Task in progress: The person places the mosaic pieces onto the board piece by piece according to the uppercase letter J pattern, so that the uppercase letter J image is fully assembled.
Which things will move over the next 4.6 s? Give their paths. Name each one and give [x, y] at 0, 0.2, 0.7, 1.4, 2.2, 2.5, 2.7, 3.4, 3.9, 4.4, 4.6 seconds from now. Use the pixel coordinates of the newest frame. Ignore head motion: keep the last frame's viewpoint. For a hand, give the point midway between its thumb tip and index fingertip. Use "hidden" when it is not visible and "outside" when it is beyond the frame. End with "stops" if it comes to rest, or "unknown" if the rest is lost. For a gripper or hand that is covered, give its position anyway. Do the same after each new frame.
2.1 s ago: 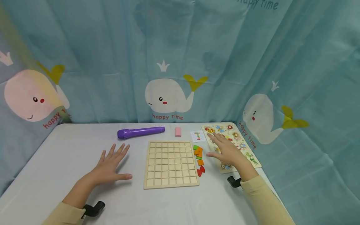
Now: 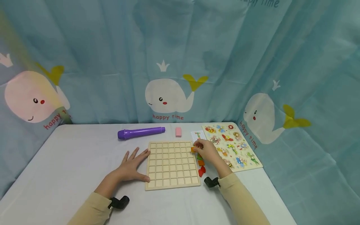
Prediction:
orange square tile: [193, 149] [188, 147] [173, 148] [165, 149] stops
right hand: [189, 149] [184, 147] [169, 147] [161, 148] [168, 142] [174, 143] [179, 143] [194, 148] [198, 154] stops

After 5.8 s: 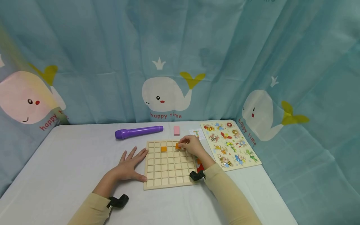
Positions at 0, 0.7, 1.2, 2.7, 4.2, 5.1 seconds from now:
green square tile: hidden hidden hidden [195, 146] [178, 143] [169, 149]
right hand: [174, 145] [171, 147] [173, 145] [191, 148] [175, 143] [165, 148]

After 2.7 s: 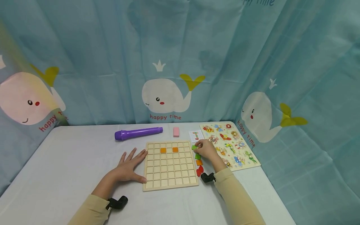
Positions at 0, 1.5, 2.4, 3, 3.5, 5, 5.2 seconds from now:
green square tile: [194, 148] [178, 144] [169, 150] stops
right hand: [191, 150] [175, 145] [165, 149] [170, 146] [182, 147] [196, 152] [196, 152]

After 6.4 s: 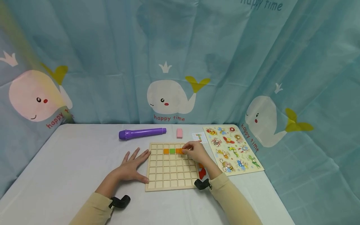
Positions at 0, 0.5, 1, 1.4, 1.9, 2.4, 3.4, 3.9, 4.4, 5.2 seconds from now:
orange square tile: [183, 150] [173, 155] stops
green square tile: [201, 159] [201, 159] [201, 159] [200, 159] [200, 159] [200, 158] [197, 152] [189, 151] [180, 156] [172, 163]
right hand: [178, 151] [170, 154] [168, 156] [172, 152] [184, 153] [193, 157] [194, 155] [186, 152] [177, 155] [169, 162]

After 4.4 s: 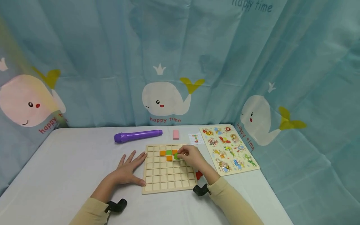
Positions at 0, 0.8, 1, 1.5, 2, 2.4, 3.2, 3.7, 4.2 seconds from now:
green square tile: [177, 157] [169, 164] stops
orange square tile: [199, 165] [199, 165] [199, 165] [198, 165] [198, 165] [198, 165] [193, 158] [180, 160] [170, 169]
right hand: [173, 156] [166, 164] [165, 164] [171, 160] [183, 161] [191, 165] [189, 161] [175, 159] [167, 169]

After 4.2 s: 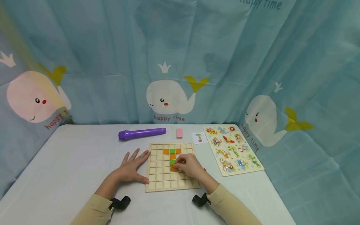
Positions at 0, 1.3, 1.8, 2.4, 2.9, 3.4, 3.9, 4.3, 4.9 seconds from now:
red quarter-circle tile: [205, 170] [205, 170] [205, 170] [205, 171] [197, 163] [181, 166] [174, 175] stops
right hand: [170, 167] [190, 161] [200, 170] [201, 173] [195, 164] [178, 166] [171, 175] [170, 176] [184, 169]

